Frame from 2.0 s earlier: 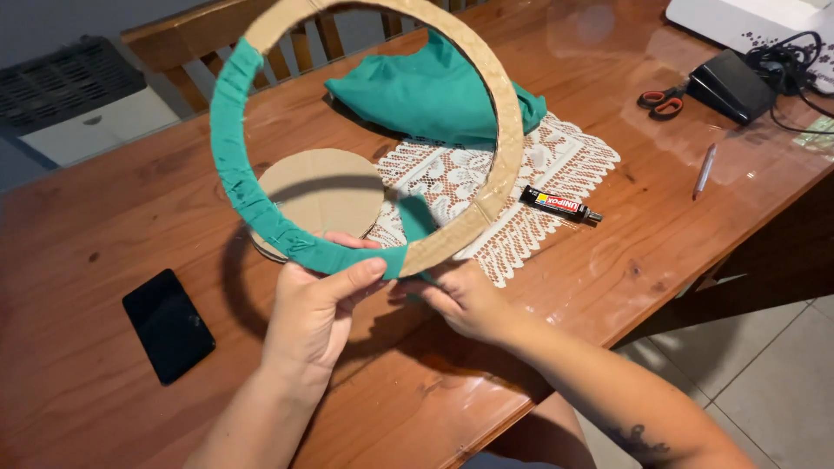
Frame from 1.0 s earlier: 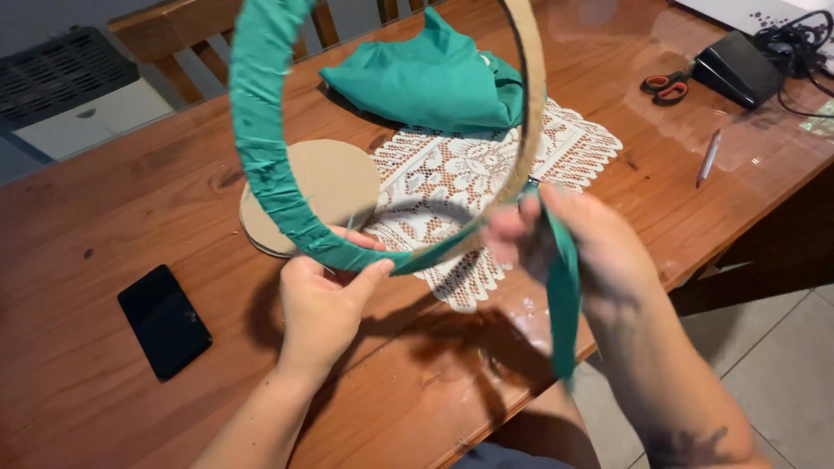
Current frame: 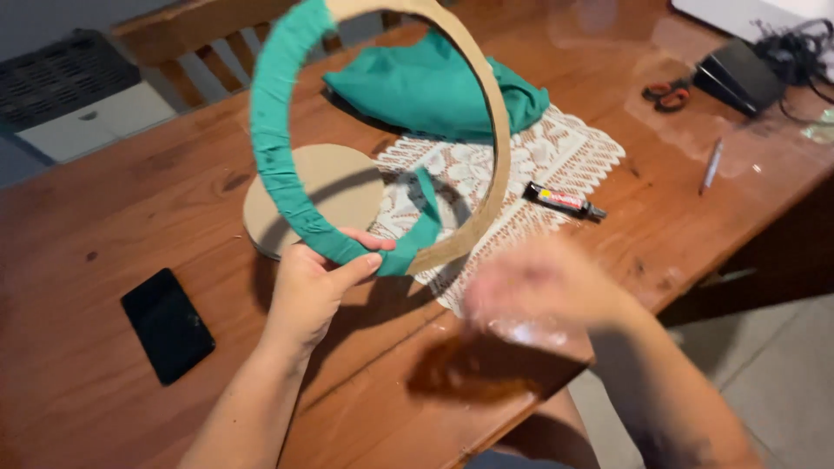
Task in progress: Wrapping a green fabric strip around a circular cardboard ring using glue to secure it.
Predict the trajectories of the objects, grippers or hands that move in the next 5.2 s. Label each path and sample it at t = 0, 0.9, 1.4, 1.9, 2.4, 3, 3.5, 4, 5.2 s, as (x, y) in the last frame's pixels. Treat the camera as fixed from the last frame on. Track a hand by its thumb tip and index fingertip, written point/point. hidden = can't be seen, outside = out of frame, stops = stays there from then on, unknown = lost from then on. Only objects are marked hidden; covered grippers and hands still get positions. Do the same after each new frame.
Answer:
cardboard ring partly wrapped in green: (380, 132) (385, 107) (409, 114) (407, 183) (424, 194) (403, 152) (411, 131) (372, 94) (425, 150)
green fabric strip: (420, 228) (425, 300) (525, 256) (443, 258) (441, 267) (425, 232) (419, 288) (423, 304) (413, 266)
left hand: (382, 257)/(380, 240) (386, 254)/(374, 241) (398, 268)/(393, 258) (384, 270)/(375, 241) (403, 282)/(365, 222) (387, 268)/(362, 229) (393, 272)/(369, 246) (384, 255)/(364, 245) (386, 260)/(372, 233)
right hand: (463, 279)/(446, 257) (421, 315)/(403, 331) (510, 219)/(493, 245) (417, 225)/(410, 245) (409, 237)/(404, 256) (449, 196)/(441, 198) (415, 279)/(412, 243) (422, 328)/(403, 343) (397, 285)/(430, 294)

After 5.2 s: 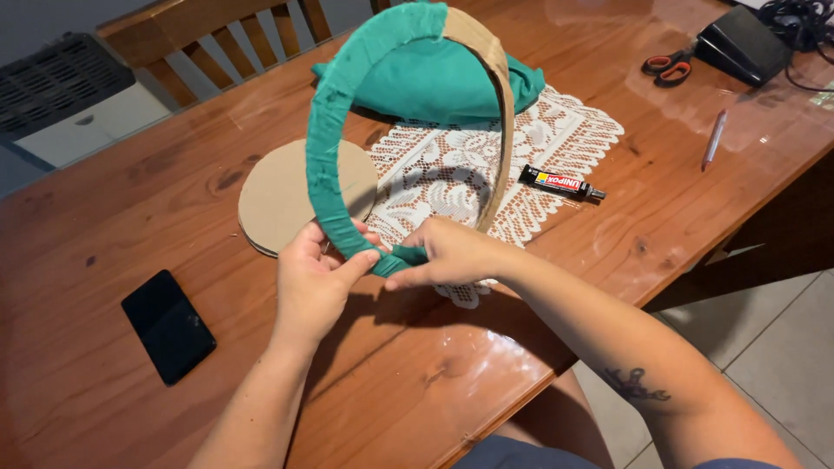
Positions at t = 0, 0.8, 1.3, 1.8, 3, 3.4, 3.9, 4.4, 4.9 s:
cardboard ring partly wrapped in green: (410, 138) (342, 104) (347, 96) (309, 77) (444, 115) (359, 96) (386, 99) (376, 91) (383, 107)
green fabric strip: (404, 257) (396, 261) (398, 274) (433, 272) (409, 239) (398, 222) (417, 282) (430, 279) (436, 257)
left hand: (376, 252)/(361, 226) (364, 239)/(351, 224) (362, 243)/(349, 227) (357, 236)/(342, 226) (415, 270)/(400, 240) (375, 246)/(357, 223) (381, 255)/(364, 231) (379, 246)/(363, 227) (398, 258)/(383, 239)
right hand: (389, 277)/(423, 285) (431, 335)/(446, 312) (391, 288)/(405, 309) (459, 287)/(445, 301) (415, 274)/(419, 253) (446, 307)/(458, 292) (409, 269)/(397, 271) (434, 287)/(414, 306) (456, 235)/(425, 251)

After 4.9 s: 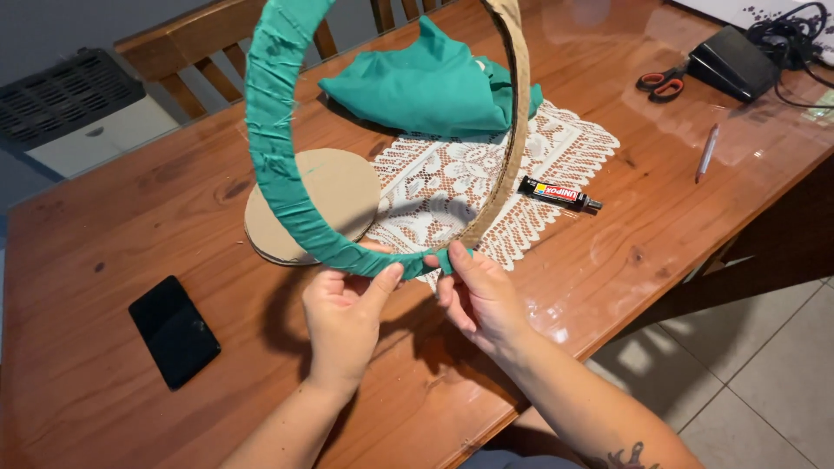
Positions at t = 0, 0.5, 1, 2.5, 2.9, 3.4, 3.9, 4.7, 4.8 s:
cardboard ring partly wrapped in green: (387, 120) (373, 119) (367, 117) (523, 377) (417, 338) (424, 324) (430, 318) stops
green fabric strip: (437, 263) (441, 261) (437, 256) (451, 269) (431, 233) (483, 247) (497, 238) stops
black glue tube: (554, 193) (554, 193) (554, 193) (554, 193) (554, 193) (551, 192) (562, 315) (513, 346) (511, 345)
small black glue cap: (596, 206) (596, 206) (596, 206) (596, 206) (596, 206) (588, 206) (591, 311) (543, 335) (546, 329)
left hand: (400, 264)/(385, 246) (385, 262)/(372, 247) (386, 265)/(374, 252) (457, 273)/(449, 275) (425, 236)/(421, 231) (485, 249)/(493, 236) (542, 334)/(527, 316) (491, 371)/(483, 370) (485, 361)/(485, 377)
right hand: (456, 242)/(426, 258) (436, 276)/(430, 261) (437, 282)/(438, 266) (479, 274)/(463, 257) (524, 373)/(499, 341) (576, 213)/(584, 203) (585, 300)/(602, 330) (536, 341)/(532, 338) (546, 339)/(544, 330)

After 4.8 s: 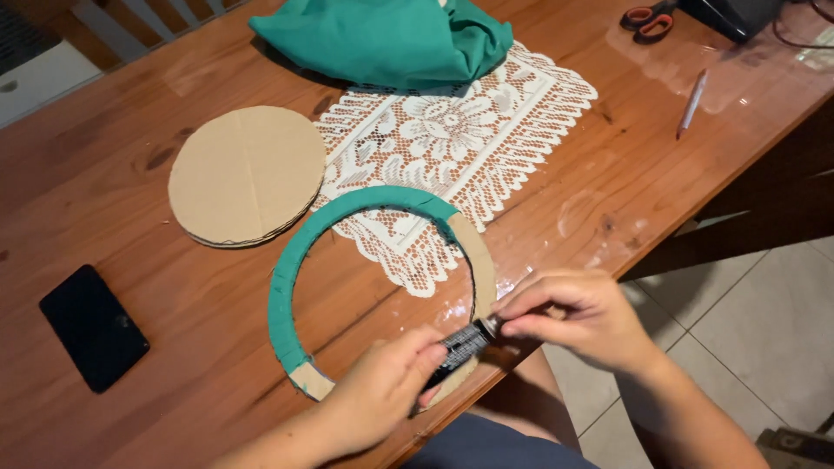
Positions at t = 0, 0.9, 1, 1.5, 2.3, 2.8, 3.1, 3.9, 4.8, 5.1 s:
black glue tube: (459, 348) (526, 195) (504, 183) (481, 188) (520, 205) (504, 201) (500, 213) (523, 247) (541, 261) (545, 242)
small black glue cap: (502, 323) hidden hidden hidden hidden hidden hidden (525, 213) stops
left hand: (440, 351)/(442, 366) (437, 242)/(448, 213) (438, 237)/(449, 215) (440, 228)/(441, 225) (454, 216)/(455, 212) (455, 214)/(454, 211) (457, 213)/(457, 209) (467, 218)/(456, 217) (464, 247)/(467, 225) (466, 242)/(475, 215)
right hand: (506, 327)/(503, 317) (500, 210)/(502, 190) (484, 203)/(491, 194) (465, 203)/(476, 202) (502, 208)/(507, 194) (484, 205)/(496, 203) (486, 221)/(496, 217) (503, 259)/(513, 254) (522, 267)/(538, 276) (526, 245)/(543, 249)

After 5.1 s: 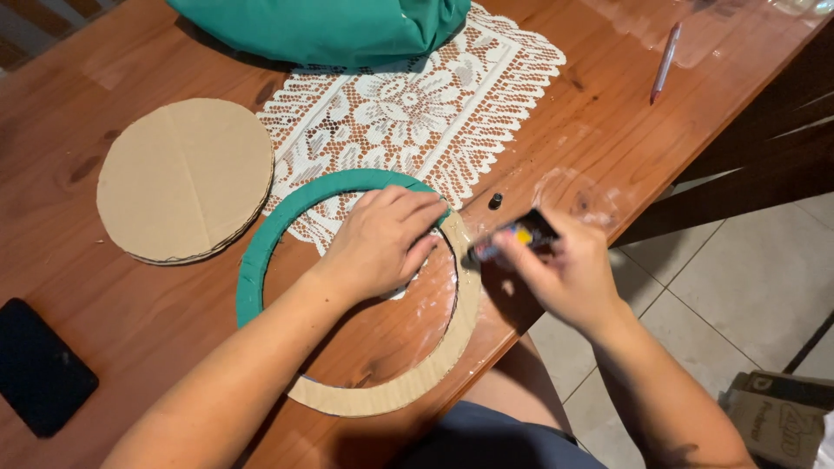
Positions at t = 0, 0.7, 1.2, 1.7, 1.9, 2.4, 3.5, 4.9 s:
black glue tube: (513, 238) (468, 196) (467, 187) (485, 195) (491, 254) (501, 285) (480, 365) (405, 296)
left hand: (434, 236)/(442, 205) (404, 226)/(419, 171) (399, 222)/(416, 162) (399, 221)/(418, 163) (399, 221)/(419, 164) (399, 223)/(421, 165) (405, 227)/(427, 166) (433, 293)/(423, 300)
right hand: (496, 237)/(514, 240) (454, 199)/(469, 192) (454, 188)/(472, 184) (466, 205)/(483, 197) (470, 262)/(485, 253) (487, 289)/(498, 286) (525, 402)/(500, 389) (484, 204)/(470, 192)

